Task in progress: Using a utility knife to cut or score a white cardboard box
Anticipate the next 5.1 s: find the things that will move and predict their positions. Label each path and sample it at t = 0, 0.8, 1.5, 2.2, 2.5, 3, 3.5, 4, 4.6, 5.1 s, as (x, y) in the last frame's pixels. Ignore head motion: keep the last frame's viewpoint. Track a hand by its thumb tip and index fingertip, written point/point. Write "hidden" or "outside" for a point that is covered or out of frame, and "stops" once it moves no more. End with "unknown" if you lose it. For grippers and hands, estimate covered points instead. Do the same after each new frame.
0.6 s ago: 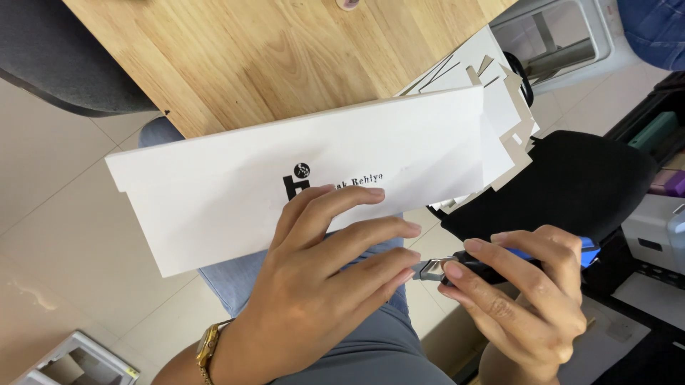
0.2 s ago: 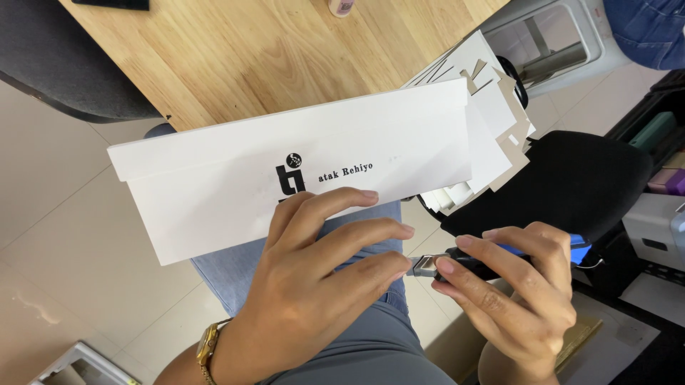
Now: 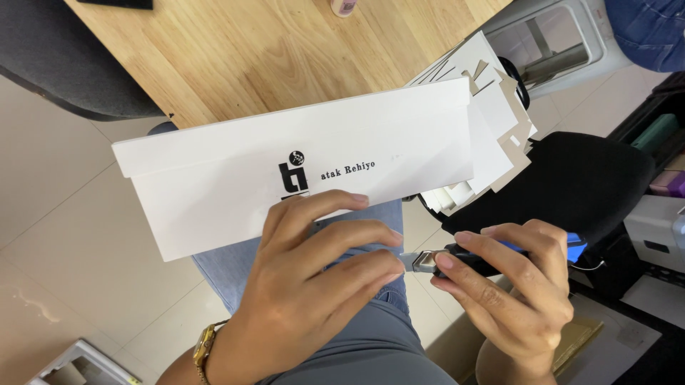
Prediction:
blue and black utility knife: (490, 255) (484, 216) (472, 204) (474, 207) (474, 207) (472, 208) (487, 209) (460, 188) (453, 181) (455, 182)
left hand: (393, 259)/(387, 265) (61, 309)/(65, 269) (112, 232)/(87, 245) (64, 239)/(112, 259) (106, 234)/(113, 221) (52, 243)/(106, 277) (84, 229)/(74, 227) (381, 226)/(340, 99) (381, 210)/(341, 96) (380, 205)/(341, 97)
right hand: (436, 270)/(440, 255) (441, 226)/(451, 210) (442, 215)/(452, 200) (441, 219)/(451, 206) (441, 217)/(451, 202) (442, 212)/(449, 202) (452, 215)/(463, 202) (411, 195)/(409, 177) stops

